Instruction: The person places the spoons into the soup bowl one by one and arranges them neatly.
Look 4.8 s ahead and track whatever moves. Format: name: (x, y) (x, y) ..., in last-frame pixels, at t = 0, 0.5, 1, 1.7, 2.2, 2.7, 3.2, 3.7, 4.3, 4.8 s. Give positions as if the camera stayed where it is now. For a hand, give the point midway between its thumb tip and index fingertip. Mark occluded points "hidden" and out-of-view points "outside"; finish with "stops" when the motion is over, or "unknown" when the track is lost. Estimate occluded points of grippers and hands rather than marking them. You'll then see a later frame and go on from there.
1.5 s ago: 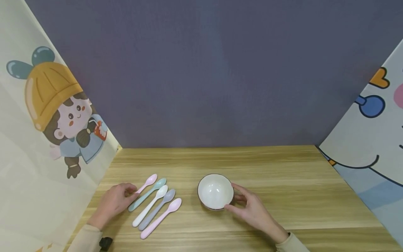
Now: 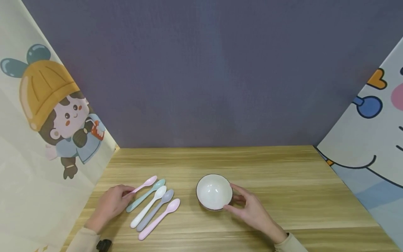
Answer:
pink plastic spoon: (140, 188) (139, 187) (142, 185) (152, 185) (155, 186) (159, 187) (164, 188) (168, 189) (174, 189) (179, 189)
left hand: (135, 195) (134, 194) (136, 192) (145, 191) (149, 191) (153, 192) (158, 193) (162, 194) (168, 194) (174, 194)

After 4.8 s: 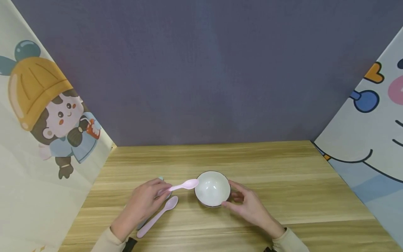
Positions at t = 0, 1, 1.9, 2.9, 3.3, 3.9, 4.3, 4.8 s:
pink plastic spoon: (177, 187) (183, 188) (188, 188) (194, 188) (197, 190) (200, 191) (201, 193) (202, 194)
left hand: (171, 192) (178, 192) (183, 191) (190, 192) (192, 193) (196, 195) (199, 196) (201, 198)

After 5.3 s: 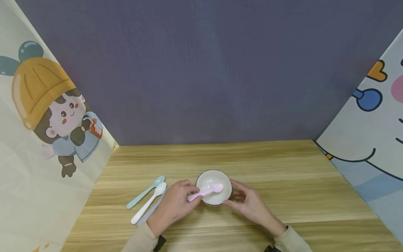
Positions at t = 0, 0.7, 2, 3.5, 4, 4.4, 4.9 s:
left hand: (202, 197) (198, 196) (182, 192) (158, 192) (150, 191) (146, 193) (143, 197)

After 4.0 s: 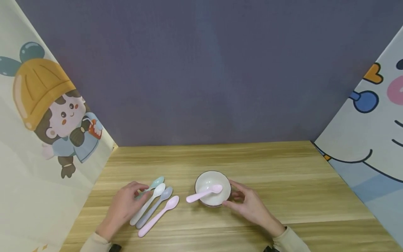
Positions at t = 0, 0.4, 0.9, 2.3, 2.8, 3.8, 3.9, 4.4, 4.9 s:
teal plastic spoon: (145, 192) (145, 192) (145, 192) (145, 191) (145, 189) (150, 188) (151, 188) (154, 188) (157, 186)
left hand: (150, 192) (146, 194) (143, 198) (140, 199) (140, 197) (143, 195) (144, 195) (148, 195) (150, 194)

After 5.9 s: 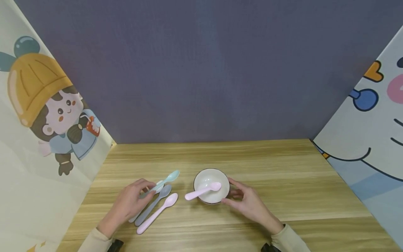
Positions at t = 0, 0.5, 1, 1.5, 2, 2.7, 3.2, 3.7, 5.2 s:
teal plastic spoon: (161, 184) (163, 183) (166, 185) (169, 187) (171, 187) (176, 185) (180, 184) (185, 184) (197, 182)
left hand: (156, 191) (159, 190) (161, 193) (164, 194) (166, 193) (171, 191) (175, 189) (180, 189) (194, 185)

